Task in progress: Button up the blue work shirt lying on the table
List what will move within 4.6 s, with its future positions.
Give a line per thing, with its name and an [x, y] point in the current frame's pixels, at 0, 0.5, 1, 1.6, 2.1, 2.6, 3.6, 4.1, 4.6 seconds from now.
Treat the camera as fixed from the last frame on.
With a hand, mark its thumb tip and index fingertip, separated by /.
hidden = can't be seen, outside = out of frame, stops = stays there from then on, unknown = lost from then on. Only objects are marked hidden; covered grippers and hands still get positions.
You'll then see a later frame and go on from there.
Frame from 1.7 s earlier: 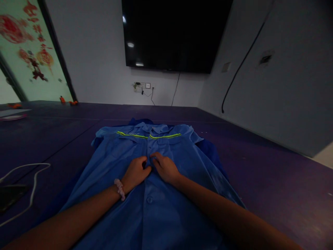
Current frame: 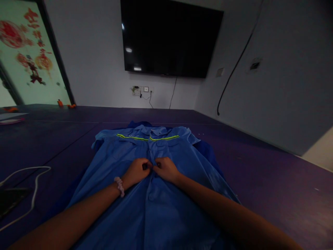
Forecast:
left hand: [149, 169]/[153, 169] [148, 170]/[152, 169] [149, 168]/[151, 170] [150, 169]/[151, 170] [162, 181]/[148, 180] [155, 194]/[147, 195] [155, 197]/[148, 195] [154, 196]/[149, 196] [151, 200]/[147, 196]
right hand: [154, 167]/[157, 171] [156, 165]/[156, 169] [154, 164]/[156, 167] [153, 164]/[156, 168] [155, 159]/[156, 164] [156, 181]/[159, 185] [156, 201]/[154, 197] [156, 202]/[156, 198] [156, 203]/[156, 199]

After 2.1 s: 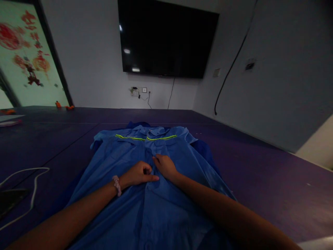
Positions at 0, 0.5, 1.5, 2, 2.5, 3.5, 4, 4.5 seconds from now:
left hand: [160, 179]/[146, 179] [153, 192]/[145, 193] [153, 195]/[146, 193] [152, 194]/[147, 194] [149, 198]/[145, 194] stops
right hand: [153, 158]/[154, 163] [154, 179]/[157, 184] [154, 199]/[153, 195] [154, 200]/[154, 196] stops

